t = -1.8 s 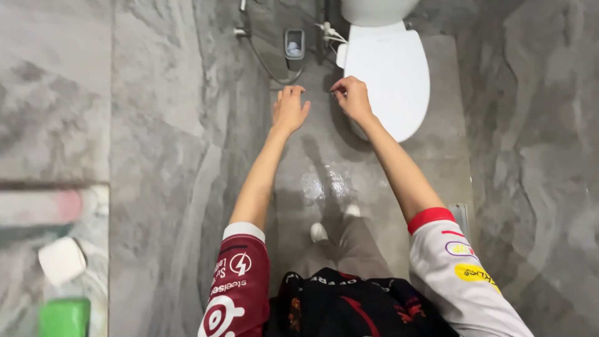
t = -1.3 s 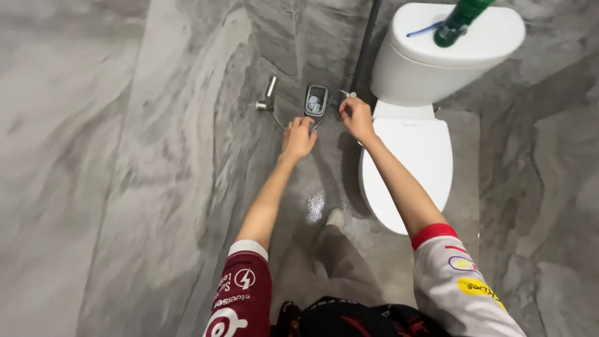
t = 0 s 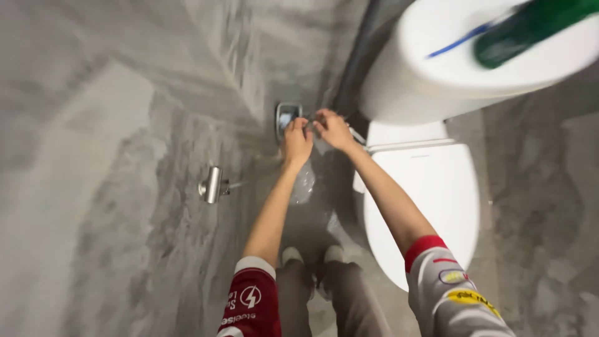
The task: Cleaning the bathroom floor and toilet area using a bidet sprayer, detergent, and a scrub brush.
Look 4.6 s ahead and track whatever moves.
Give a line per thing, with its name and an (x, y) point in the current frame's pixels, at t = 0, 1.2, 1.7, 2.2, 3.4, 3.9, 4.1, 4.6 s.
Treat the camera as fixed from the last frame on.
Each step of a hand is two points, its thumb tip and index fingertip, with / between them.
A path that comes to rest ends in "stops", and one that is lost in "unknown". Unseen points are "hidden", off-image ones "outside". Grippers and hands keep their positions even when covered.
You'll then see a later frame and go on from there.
green detergent bottle: (532, 31) (589, 298) outside outside (554, 264) outside outside outside
white bottle cap: hidden hidden outside outside hidden (514, 164) stops
left hand: (307, 129)/(305, 121) outside outside outside (516, 208)/(536, 193) outside outside outside
right hand: (315, 122)/(318, 112) outside outside outside outside outside outside outside

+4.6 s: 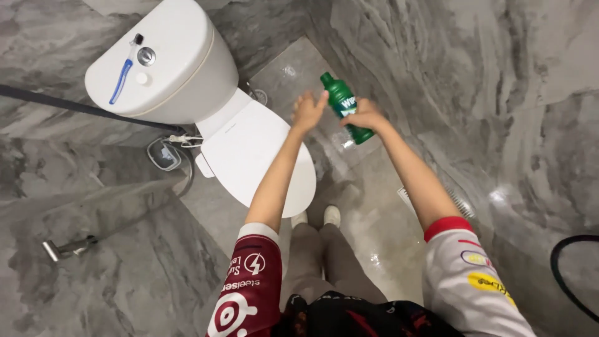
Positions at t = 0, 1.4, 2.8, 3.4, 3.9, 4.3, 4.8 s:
green detergent bottle: (346, 108) (445, 207) (191, 117) (89, 83) (60, 88) (100, 95) hidden
left hand: (328, 96)/(311, 93) (371, 122)/(357, 119) (199, 116)/(185, 93) (118, 92)/(102, 72) (122, 95)/(94, 83) (323, 128)/(318, 106) (499, 305)/(516, 294)
right hand: (338, 124)/(345, 108) (430, 214)/(443, 203) (198, 119)/(202, 89) (106, 92)/(105, 67) (159, 89)/(170, 54) (327, 125)/(353, 107) (510, 304)/(540, 309)

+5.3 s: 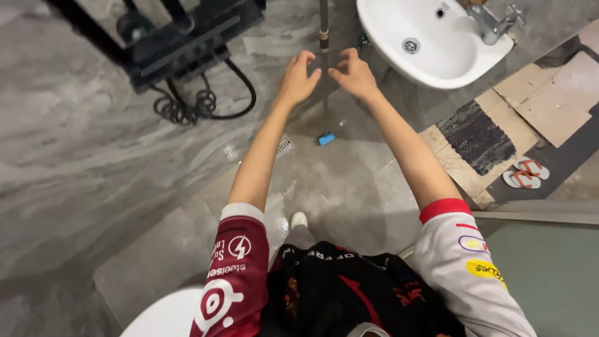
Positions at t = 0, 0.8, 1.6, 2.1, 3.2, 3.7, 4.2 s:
long-handled scrub brush with blue head: (324, 51) (345, 37) (288, 117) (208, 192) (136, 216) (93, 230) (77, 236)
left hand: (319, 69)/(312, 55) outside (284, 114)/(283, 111) (200, 179)/(187, 177) (150, 195)/(139, 200) (102, 210)/(107, 215) (93, 214)/(97, 220)
right hand: (330, 72)/(344, 53) outside (245, 125)/(252, 114) (180, 219)/(188, 204) (129, 203)/(143, 197) (80, 225)/(92, 220) (77, 235)/(80, 228)

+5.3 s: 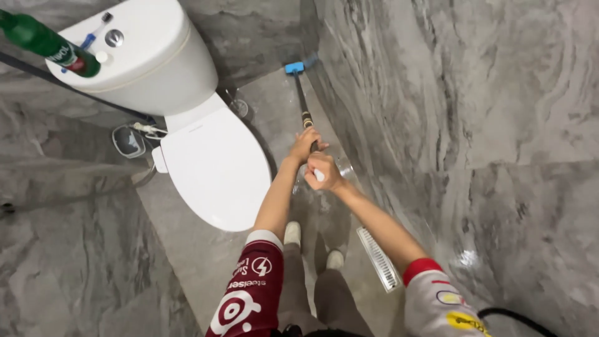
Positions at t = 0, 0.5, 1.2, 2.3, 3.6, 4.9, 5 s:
long-handled scrub brush with blue head: (307, 120) (311, 122) (321, 124) (310, 148) (279, 154) (308, 134) (308, 129)
left hand: (329, 145)/(320, 141) (332, 156)/(325, 152) (338, 148)/(336, 143) (336, 177)/(332, 175) (307, 182)/(304, 178) (327, 159)/(319, 155) (331, 158)/(323, 153)
right hand: (306, 168)/(314, 170) (311, 178)/(321, 177) (319, 167)/(332, 168) (324, 204)/(336, 207) (299, 209)/(309, 209) (308, 187)/(320, 187) (312, 185)/(323, 185)

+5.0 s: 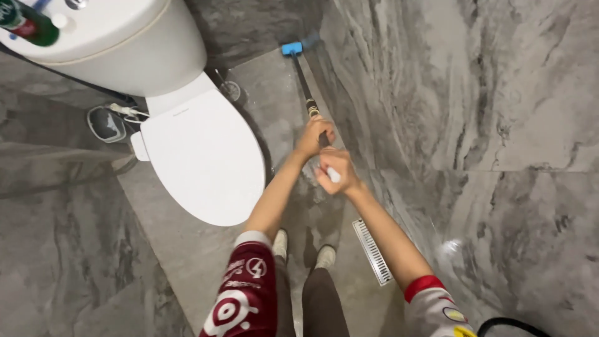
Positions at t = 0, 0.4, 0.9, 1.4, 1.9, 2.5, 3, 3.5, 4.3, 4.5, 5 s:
long-handled scrub brush with blue head: (313, 108) (317, 99) (313, 103) (318, 104) (313, 107) (291, 132) (284, 122) (255, 128) (299, 135) (285, 142) (266, 138)
left hand: (338, 141)/(328, 135) (338, 134)/(334, 130) (330, 138)/(327, 135) (339, 138)/(330, 136) (336, 140)/(330, 138) (323, 154)/(313, 153) (313, 147)/(303, 149) (286, 149)/(278, 150) (335, 158)/(324, 158) (323, 156)/(313, 159) (299, 149)/(292, 152)
right hand: (317, 171)/(329, 171) (325, 155)/(335, 158) (318, 170)/(326, 171) (324, 171)/(334, 172) (321, 174)/(333, 173) (316, 193)/(329, 189) (302, 191)/(314, 187) (271, 187)/(285, 187) (320, 197)/(333, 196) (313, 197)/(328, 196) (290, 190)/(303, 186)

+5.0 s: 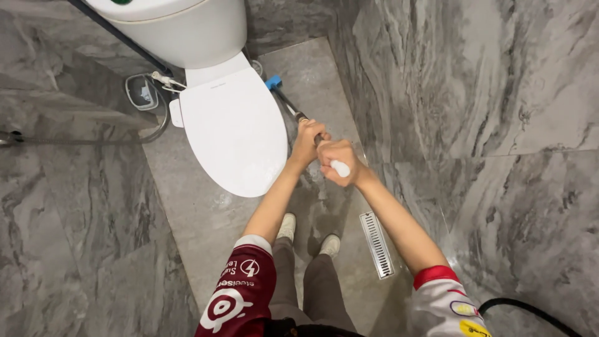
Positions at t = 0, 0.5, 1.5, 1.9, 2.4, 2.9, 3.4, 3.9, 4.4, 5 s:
long-handled scrub brush with blue head: (301, 119) (309, 114) (367, 95) (390, 116) (360, 102) (352, 106) (297, 93) (254, 59) (278, 64) (275, 75)
left hand: (328, 137)/(321, 138) (334, 133)/(325, 135) (379, 128)/(378, 126) (403, 153)/(399, 146) (363, 136)/(363, 134) (328, 106)/(337, 97) (273, 119)/(273, 102) (212, 67)/(215, 70) (253, 98)/(272, 94) (242, 105)/(253, 91)
right hand: (321, 169)/(333, 166) (325, 169)/(334, 168) (384, 153)/(392, 155) (421, 175)/(432, 182) (362, 164)/(372, 164) (314, 149)/(326, 145) (275, 147)/(276, 121) (267, 120)/(276, 102) (252, 87)/(258, 72) (242, 94)/(248, 87)

